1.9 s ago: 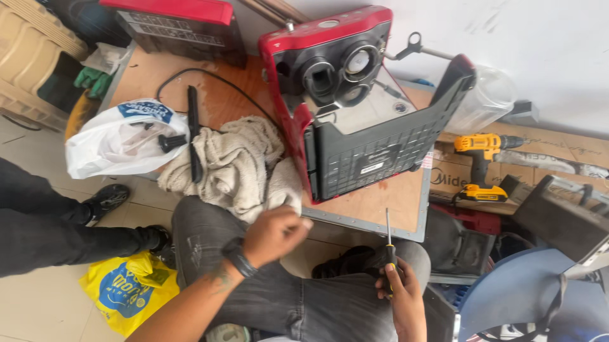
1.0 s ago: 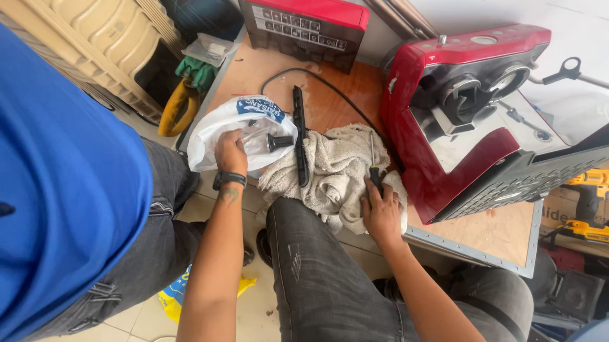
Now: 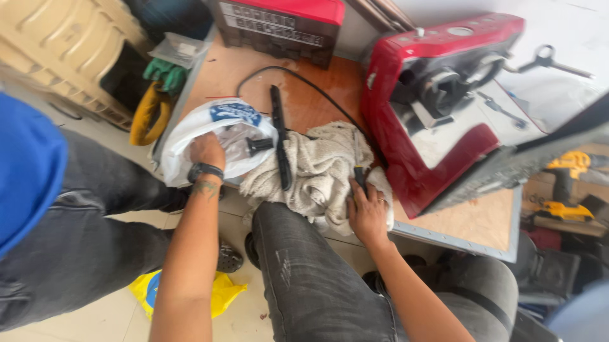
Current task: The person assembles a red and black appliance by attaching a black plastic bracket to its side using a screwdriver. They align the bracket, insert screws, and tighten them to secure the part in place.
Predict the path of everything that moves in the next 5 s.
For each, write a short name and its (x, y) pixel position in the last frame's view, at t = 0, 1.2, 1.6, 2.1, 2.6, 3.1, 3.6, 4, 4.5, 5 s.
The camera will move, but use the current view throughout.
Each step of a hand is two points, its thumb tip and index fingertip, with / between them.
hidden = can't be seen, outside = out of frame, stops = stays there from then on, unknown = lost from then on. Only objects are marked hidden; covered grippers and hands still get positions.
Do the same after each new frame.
black and yellow screwdriver: (359, 173) (374, 181) (370, 181) (369, 188) stops
long black plastic bracket: (281, 137) (280, 130) (286, 138) (328, 153) (332, 158) (322, 153) (319, 149) (319, 151) (316, 157) (344, 242)
left hand: (212, 140)/(211, 135) (291, 170)/(274, 168) (294, 179)/(276, 179) (299, 228)/(322, 231) (308, 225)/(307, 232) (241, 130)/(235, 123) (230, 126)/(226, 127) (236, 130)/(234, 128) (251, 144)/(256, 145) (297, 191)/(306, 180)
right hand: (349, 198)/(351, 178) (379, 217)/(383, 192) (357, 207)/(367, 183) (323, 217)/(312, 211) (332, 215)/(327, 207) (326, 184)/(324, 180) (322, 182)/(321, 179) (321, 183)/(321, 180) (323, 198)/(323, 192) (371, 289)/(367, 274)

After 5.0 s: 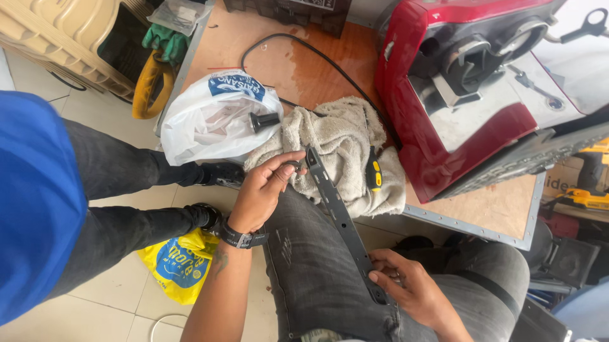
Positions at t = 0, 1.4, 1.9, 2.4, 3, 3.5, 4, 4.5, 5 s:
long black plastic bracket: (344, 224) (356, 256) (352, 255) (352, 260) (352, 260) (352, 261) (357, 263) (356, 265) (354, 270)
left hand: (293, 169)/(304, 157) (304, 191)/(307, 185) (298, 189)/(301, 185) (299, 193)/(301, 188) (298, 195)/(302, 190) (298, 195)/(302, 190) (300, 193)/(300, 190) (303, 194)/(304, 188) (313, 205)/(318, 194)
right hand: (370, 274)/(366, 259) (382, 305)/(378, 281) (380, 305)/(376, 282) (380, 309)/(375, 285) (378, 310)/(374, 286) (379, 309)/(375, 285) (380, 311)/(376, 287) (378, 310)/(372, 292) (381, 315)/(374, 298)

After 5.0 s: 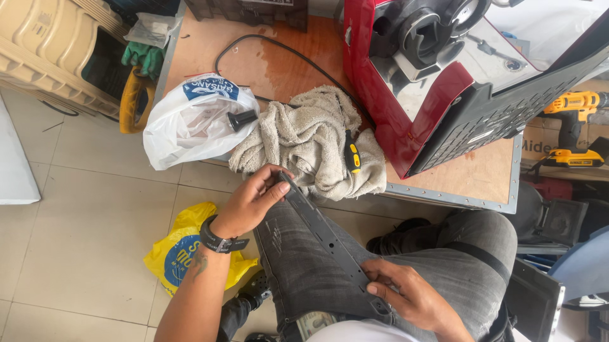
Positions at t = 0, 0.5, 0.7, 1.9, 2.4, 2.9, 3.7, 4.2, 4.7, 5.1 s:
long black plastic bracket: (329, 241) (329, 235) (328, 232) (337, 216) (332, 194) (313, 125) stops
small black rubber foot: hidden hidden hidden (210, 121) (246, 138) (281, 155) (330, 194) hidden hidden hidden
left hand: (287, 186)/(293, 177) (290, 179)/(299, 172) (275, 172)/(276, 162) (206, 126)/(203, 125) (241, 140)/(250, 137) (274, 153)/(285, 151) (323, 199)/(328, 199) (316, 177)/(325, 176) (317, 176)/(325, 182) (321, 180)/(327, 181)
right hand: (366, 285)/(360, 271) (360, 281)/(355, 266) (358, 276)/(354, 260) (364, 263)/(361, 252) (354, 238)/(352, 226) (323, 160)/(326, 150) (330, 204)/(330, 187) (327, 180)/(332, 178) (326, 182)/(335, 184) (330, 179)/(336, 174)

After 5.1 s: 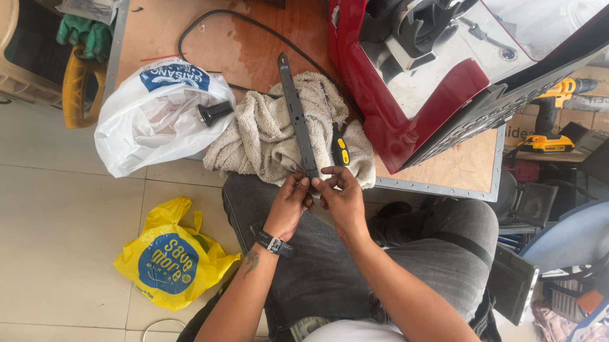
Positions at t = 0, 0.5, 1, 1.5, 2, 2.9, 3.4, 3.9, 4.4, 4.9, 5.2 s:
black and yellow screwdriver: (339, 145) (339, 145) (339, 145) (339, 145) (339, 145) (339, 145) (334, 142) (402, 251) (438, 275) (450, 274) (451, 274)
long black plastic bracket: (298, 119) (298, 122) (298, 124) (297, 122) (297, 122) (296, 122) (289, 116) (311, 118) (366, 137) (395, 141) (405, 142)
left hand: (305, 181)/(312, 181) (302, 179)/(312, 179) (296, 178)/(314, 179) (308, 184)/(317, 180) (314, 188)/(315, 179) (301, 180)/(311, 177) (304, 179)/(310, 174) (344, 191)/(344, 180) (388, 208)/(386, 199) (409, 209)/(408, 201) (411, 211)/(409, 202)
right hand: (316, 181)/(322, 174) (319, 181)/(320, 175) (310, 205)/(316, 197) (319, 203)/(321, 199) (317, 186)/(314, 178) (339, 180)/(335, 170) (326, 163)/(344, 138) (410, 285)/(421, 251) (437, 314)/(452, 279) (448, 311)/(461, 279) (450, 312)/(462, 280)

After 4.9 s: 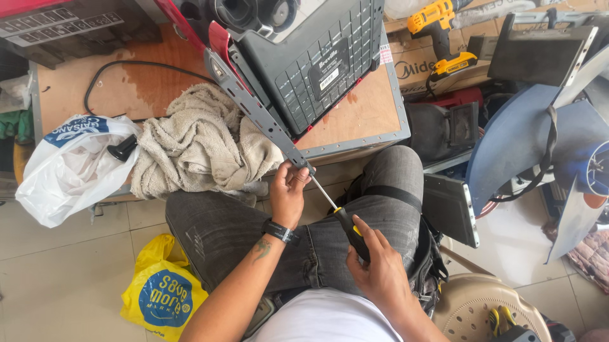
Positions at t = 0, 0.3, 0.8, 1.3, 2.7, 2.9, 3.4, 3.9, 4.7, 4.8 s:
black and yellow screwdriver: (341, 214) (344, 214) (334, 201) (322, 190) (319, 179) (322, 177) stops
long black plastic bracket: (258, 113) (269, 111) (272, 102) (272, 95) (273, 93) (270, 94) (265, 95) stops
left hand: (306, 169)/(306, 164) (311, 171)/(309, 164) (304, 159)/(300, 150) (294, 149)/(286, 146) (289, 144)/(282, 145) (287, 143)/(283, 145) (286, 143)/(282, 146) (287, 140)/(282, 144) (283, 147)/(285, 146) (285, 148)/(288, 145)
right hand: (352, 249)/(357, 215) (357, 249)/(361, 216) (345, 234)/(350, 202) (333, 219)/(336, 188) (333, 204)/(333, 175) (335, 203)/(337, 176) (338, 203)/(338, 176) (339, 205)/(338, 177) (340, 197)/(340, 179) (345, 190)/(339, 190)

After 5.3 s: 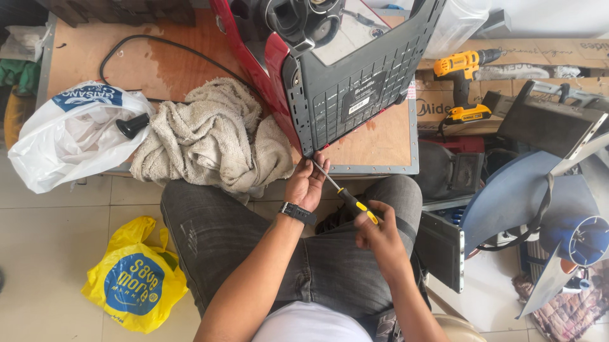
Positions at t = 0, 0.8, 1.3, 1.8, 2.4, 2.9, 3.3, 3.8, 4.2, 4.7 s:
black and yellow screwdriver: (344, 194) (345, 193) (338, 192) (341, 196) (339, 200) (341, 197) (339, 201) (337, 198) (339, 199) (353, 205)
left hand: (310, 161)/(313, 153) (334, 181)/(335, 179) (328, 178)/(335, 178) (317, 137)/(271, 101) (311, 94)/(277, 59) (310, 90)/(285, 66) (314, 91)/(273, 53) (304, 79)/(273, 53) (305, 79)/(273, 52) (308, 80)/(265, 42)
right hand: (370, 212)/(362, 206) (369, 222)/(368, 204) (358, 219)/(355, 212) (348, 218)/(356, 196) (346, 228)/(352, 201) (355, 214)/(351, 201) (344, 222)/(351, 199) (344, 216)/(345, 202) (356, 209)/(344, 203) (362, 221)/(358, 207)

